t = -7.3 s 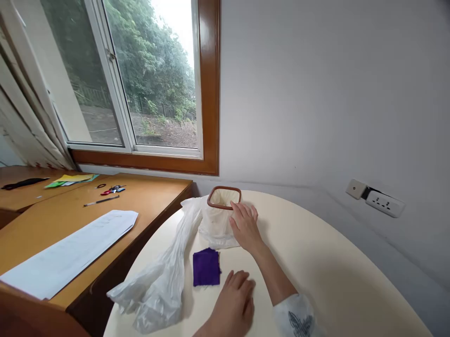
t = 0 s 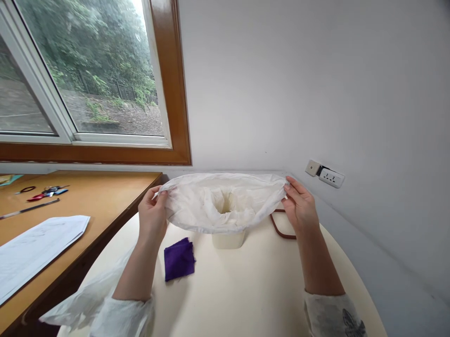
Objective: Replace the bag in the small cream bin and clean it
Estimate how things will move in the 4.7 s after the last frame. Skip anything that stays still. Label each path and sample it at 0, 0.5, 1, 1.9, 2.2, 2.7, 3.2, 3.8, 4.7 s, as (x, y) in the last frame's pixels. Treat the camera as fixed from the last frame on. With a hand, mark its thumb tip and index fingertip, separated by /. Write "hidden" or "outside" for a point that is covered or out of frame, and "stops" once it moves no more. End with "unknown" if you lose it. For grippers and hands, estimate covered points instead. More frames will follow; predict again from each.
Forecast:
white plastic bag with rubbish: (226, 203) (226, 202) (226, 206) (228, 208) (228, 213) (229, 224) (227, 219) (229, 228) (233, 219)
left hand: (170, 190)/(166, 188) (152, 192)/(147, 189) (150, 199)/(152, 198) (163, 192)/(150, 203) (173, 204)/(162, 203) (195, 230)/(200, 214) (194, 218)/(176, 225) (213, 215)/(207, 215) (230, 227)/(223, 189)
right hand: (286, 186)/(286, 178) (308, 191)/(305, 181) (306, 194)/(310, 198) (292, 196)/(289, 205) (292, 194)/(286, 189) (280, 206)/(280, 212) (262, 215)/(264, 224) (250, 211)/(242, 216) (227, 219)/(223, 216)

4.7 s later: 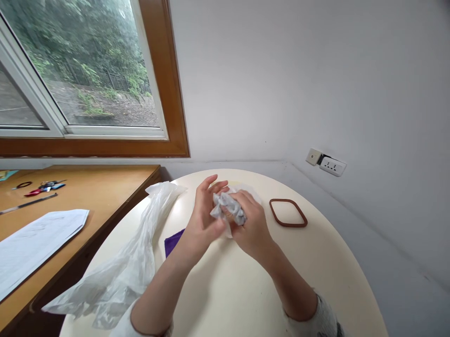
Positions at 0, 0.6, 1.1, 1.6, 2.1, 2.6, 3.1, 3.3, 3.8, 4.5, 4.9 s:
white plastic bag with rubbish: (230, 209) (225, 223) (219, 229) (222, 233) (227, 219) (225, 223) (217, 231) (216, 232) (217, 234) (219, 233) (222, 225)
left hand: (225, 217)/(219, 178) (244, 234)/(244, 194) unknown
right hand: (223, 209)/(219, 206) (219, 226)/(213, 223) (196, 284)/(182, 280) (217, 255)/(222, 255) (279, 185)/(292, 207) (270, 180)/(279, 192) (219, 215)/(220, 234) (216, 218)/(216, 239) (215, 217)/(213, 230) (224, 209)/(225, 227) (274, 159)/(281, 175)

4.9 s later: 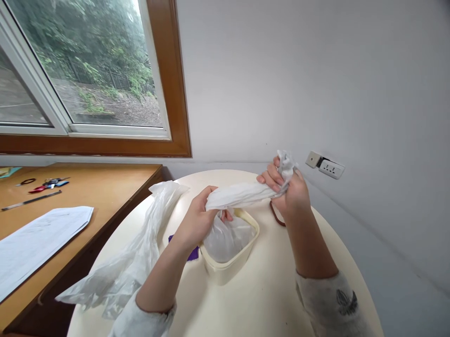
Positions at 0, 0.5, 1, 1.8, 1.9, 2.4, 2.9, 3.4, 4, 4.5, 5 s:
white plastic bag with rubbish: (229, 221) (225, 232) (222, 231) (220, 235) (222, 235) (231, 237) (234, 238) (226, 251) (220, 235) (229, 235) (232, 232)
left hand: (223, 209)/(230, 198) (216, 200)/(218, 188) (213, 191)/(224, 188) (223, 217)/(230, 191) (223, 213)/(225, 182) (235, 210)/(230, 179) (230, 219)/(239, 223) unknown
right hand: (279, 161)/(285, 175) (244, 165)/(246, 177) (261, 147)/(268, 165) (235, 155)/(242, 173) (236, 162)/(242, 179) (258, 179)/(254, 195) (262, 170)/(255, 189) (205, 200)/(215, 213) (205, 235)/(213, 183) (229, 212)/(227, 203) (227, 204)/(231, 198)

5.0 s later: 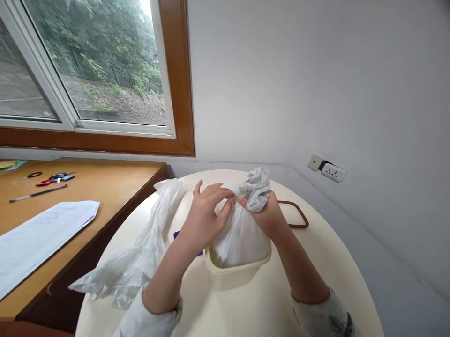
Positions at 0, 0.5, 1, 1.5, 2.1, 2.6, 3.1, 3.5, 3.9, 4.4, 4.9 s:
white plastic bag with rubbish: (241, 227) (242, 227) (242, 226) (241, 227) (240, 227) (241, 228) (242, 227) (245, 226) (244, 226) (243, 227) (244, 237)
left hand: (229, 200)/(236, 203) (234, 197)/(229, 203) (231, 200)/(228, 206) (235, 198)/(228, 199) (220, 203)/(220, 185) (233, 197)/(222, 186) (238, 195)/(203, 162) (238, 200)/(209, 162) (242, 204)/(218, 163) (239, 209)/(234, 175) (243, 215)/(240, 195)
right hand: (237, 201)/(240, 195) (236, 209)/(239, 203) (236, 207)/(237, 201) (239, 199)/(235, 202) (240, 214)/(236, 213) (234, 219)/(231, 208) (238, 203)/(233, 197) (246, 194)/(249, 195) (253, 195)/(244, 187) (256, 192)/(256, 181) (252, 209)/(238, 215)

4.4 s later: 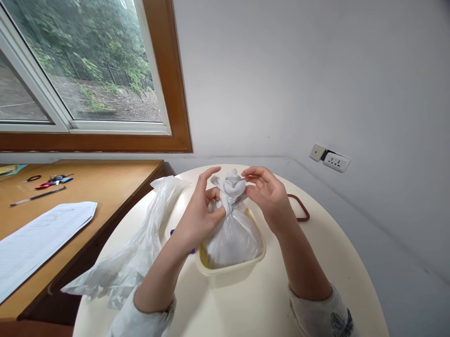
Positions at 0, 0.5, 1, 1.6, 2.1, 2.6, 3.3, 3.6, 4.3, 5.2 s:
white plastic bag with rubbish: (231, 226) (232, 237) (233, 235) (233, 238) (234, 237) (235, 236) (238, 234) (239, 235) (232, 234) (229, 230)
left hand: (229, 207)/(223, 170) (232, 213)/(228, 191) (231, 215)/(228, 200) (229, 218)/(225, 209) (231, 212)/(220, 206) (234, 211)/(220, 206) (234, 203)/(219, 199) (234, 201)/(228, 196) (223, 194)/(224, 194) (218, 188)/(209, 195)
right hand: (245, 187)/(245, 175) (241, 207)/(225, 214) (248, 204)/(229, 204) (234, 214)/(230, 219) (245, 213)/(234, 211) (248, 211)/(245, 213) (259, 211)/(248, 212) (250, 213)/(245, 209) (239, 209)/(240, 209) (235, 209)/(234, 210)

